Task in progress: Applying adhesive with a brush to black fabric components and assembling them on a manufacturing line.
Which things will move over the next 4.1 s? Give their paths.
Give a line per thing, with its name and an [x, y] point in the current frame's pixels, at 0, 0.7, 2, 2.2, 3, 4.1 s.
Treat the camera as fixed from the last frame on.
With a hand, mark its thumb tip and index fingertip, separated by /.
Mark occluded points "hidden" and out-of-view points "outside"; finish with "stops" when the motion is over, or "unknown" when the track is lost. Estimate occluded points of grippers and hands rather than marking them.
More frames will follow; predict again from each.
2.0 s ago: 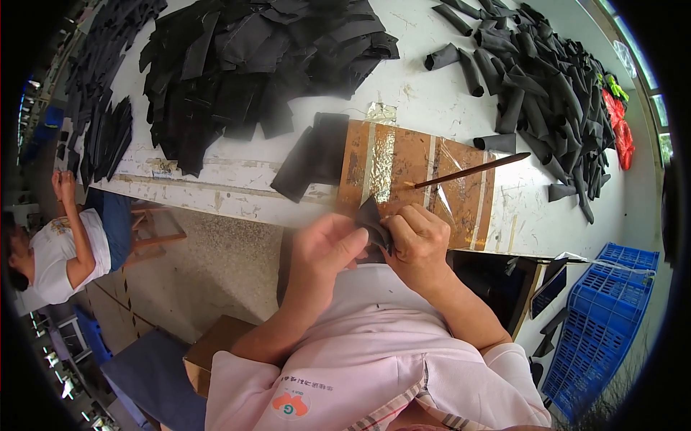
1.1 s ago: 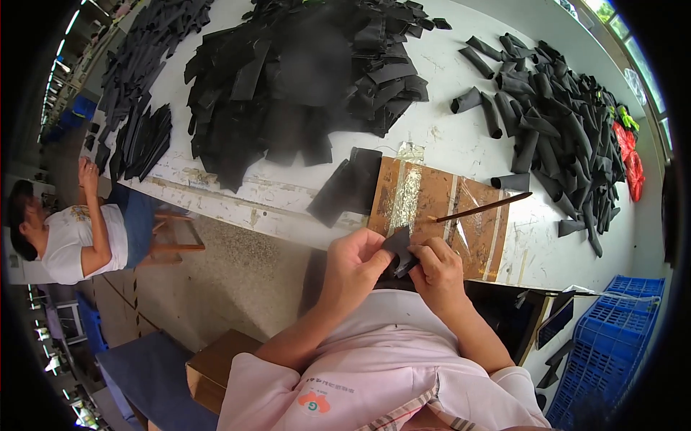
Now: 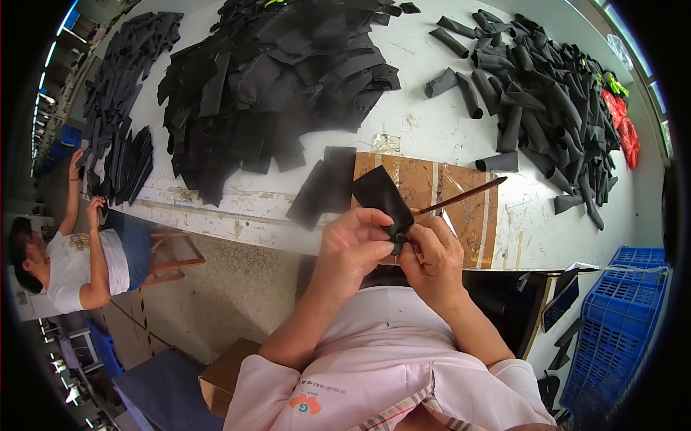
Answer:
black fabric sleeve: [384, 203] [394, 216] [414, 282] [424, 265] [441, 188] [420, 190]
left hand: [388, 246]/[384, 222] [386, 244]/[379, 223] [403, 297]/[426, 239] [419, 273]/[430, 235] [425, 171]/[450, 156] [415, 173]/[447, 146]
right hand: [405, 247]/[409, 233] [401, 250]/[407, 241] [429, 251]/[422, 257] [442, 249]/[440, 252] [470, 171]/[463, 192] [468, 166]/[460, 194]

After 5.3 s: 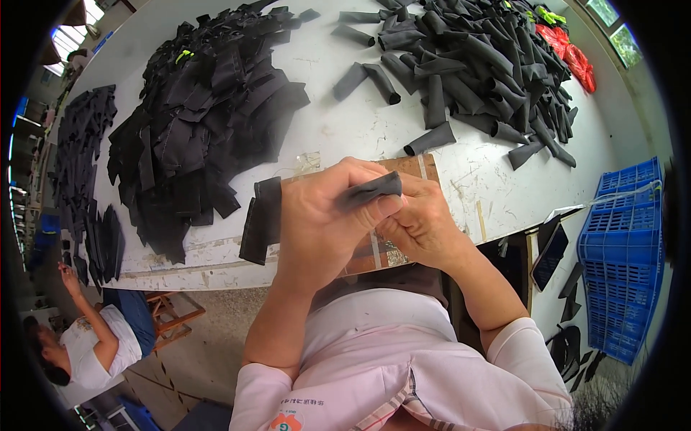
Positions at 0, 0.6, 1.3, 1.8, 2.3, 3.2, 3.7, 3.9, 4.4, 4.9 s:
black fabric sleeve: [370, 191] [377, 196] [412, 195] [405, 179] [451, 124] stops
black fabric sleeve: [255, 232] [255, 232] [255, 232] [255, 232] [258, 218] [335, 257] [335, 251] [338, 254] [316, 252] [330, 228]
left hand: [395, 198]/[389, 190] [383, 195]/[376, 182] [367, 197]/[376, 173] [325, 193]/[336, 185] [266, 241]/[262, 238] [305, 253]/[304, 245] [314, 267]/[322, 259] [320, 263]/[325, 255] [353, 264]/[347, 261] [342, 263]/[334, 250]
right hand: [367, 229]/[367, 208] [361, 217]/[365, 210] [368, 215]/[374, 208] [367, 209]/[369, 205] [452, 153]/[426, 165] [336, 267]/[346, 257] [361, 259]/[351, 247] [360, 260]/[353, 251] [348, 267]/[354, 250] [365, 251]/[360, 243]

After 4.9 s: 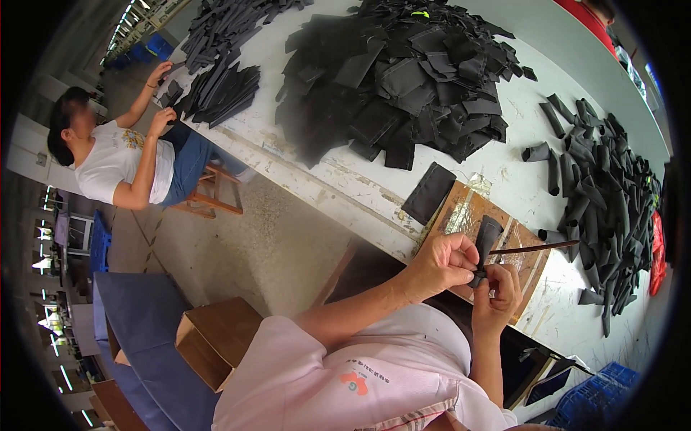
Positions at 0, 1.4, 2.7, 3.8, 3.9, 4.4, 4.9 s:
black fabric sleeve: [485, 246] [505, 274] [553, 237] [533, 238] [531, 250] [537, 232] [549, 250]
left hand: [473, 277]/[474, 263] [490, 280]/[500, 271] [527, 212]/[547, 206] [513, 220]/[528, 215] [515, 234]/[522, 227] [533, 242]/[533, 238] [556, 260]/[555, 249]
right hand: [480, 280]/[487, 272] [501, 284]/[505, 287] [554, 227]/[539, 243] [538, 229]/[525, 246] [536, 237]/[520, 247] [523, 260]/[539, 247] [512, 259]/[517, 249]

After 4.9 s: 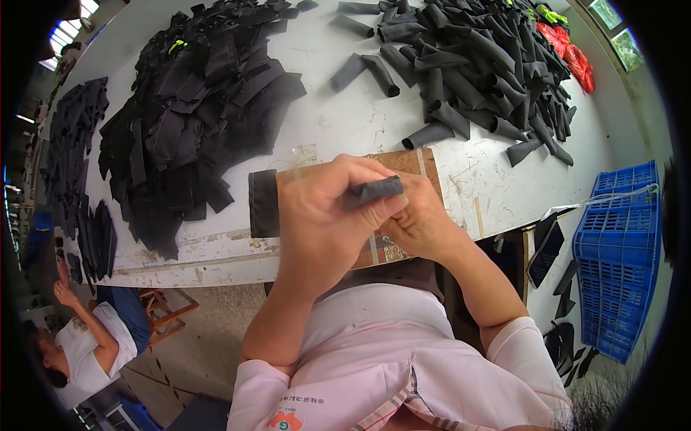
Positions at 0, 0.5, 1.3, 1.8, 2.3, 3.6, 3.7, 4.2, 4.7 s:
black fabric sleeve: [376, 191] [373, 190] [335, 178] hidden hidden hidden hidden hidden hidden
black fabric sleeve: [263, 204] [263, 204] [263, 204] [268, 197] [328, 262] [318, 224] [329, 233] [320, 230] [338, 280]
left hand: [395, 195]/[384, 182] [389, 189]/[386, 171] [279, 183]/[296, 176] [258, 201]/[250, 203] [332, 273]/[319, 240] [317, 262]/[305, 249] [317, 273]/[309, 248] [307, 261]/[295, 244] [333, 290]/[325, 244]
right hand: [360, 218]/[359, 203] [357, 216]/[360, 206] [372, 215]/[388, 205] [375, 221]/[376, 233] [327, 269]/[335, 251] [339, 254]/[337, 243] [336, 260]/[336, 250] [328, 248]/[336, 259] [350, 266]/[351, 270]

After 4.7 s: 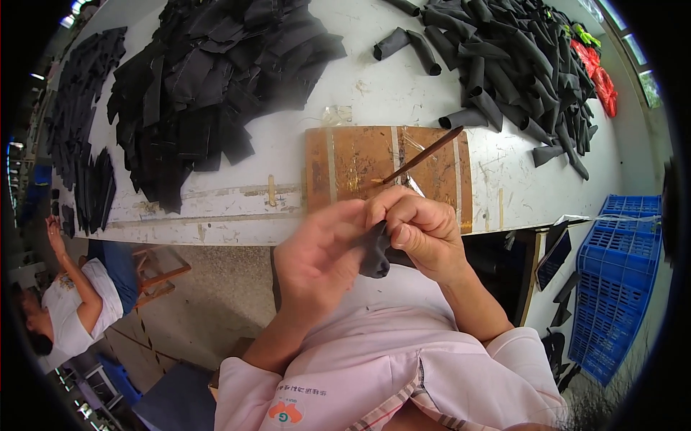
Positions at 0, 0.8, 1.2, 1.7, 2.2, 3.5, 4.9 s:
black fabric sleeve: [376, 250] [428, 149] [431, 147] [440, 153] [458, 155] [441, 158] [453, 150]
left hand: [365, 261]/[362, 209] [382, 132]/[406, 106] [387, 144]/[400, 125] [399, 150]/[402, 140] [434, 147]/[439, 136] [470, 159]/[461, 138] [342, 153]/[345, 149]
right hand: [392, 236]/[389, 240] [435, 120]/[428, 140] [429, 145]/[427, 150] [424, 150]/[419, 149] [440, 147]/[432, 138] [405, 184]/[412, 170] [424, 180]/[438, 173]

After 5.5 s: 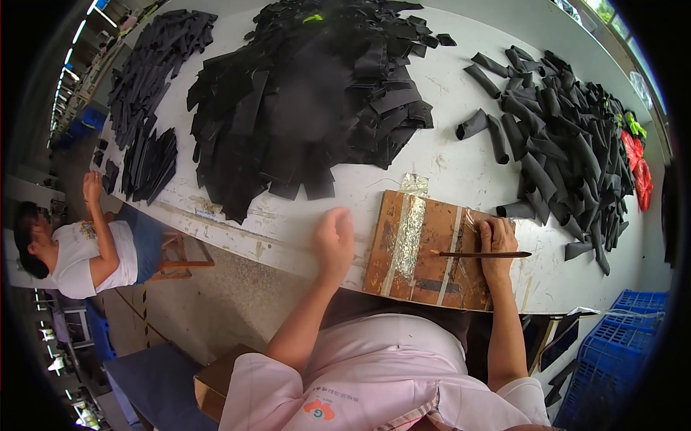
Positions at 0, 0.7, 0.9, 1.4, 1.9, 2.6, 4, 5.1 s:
left hand: [347, 216]/[346, 213] [358, 215]/[355, 213] stops

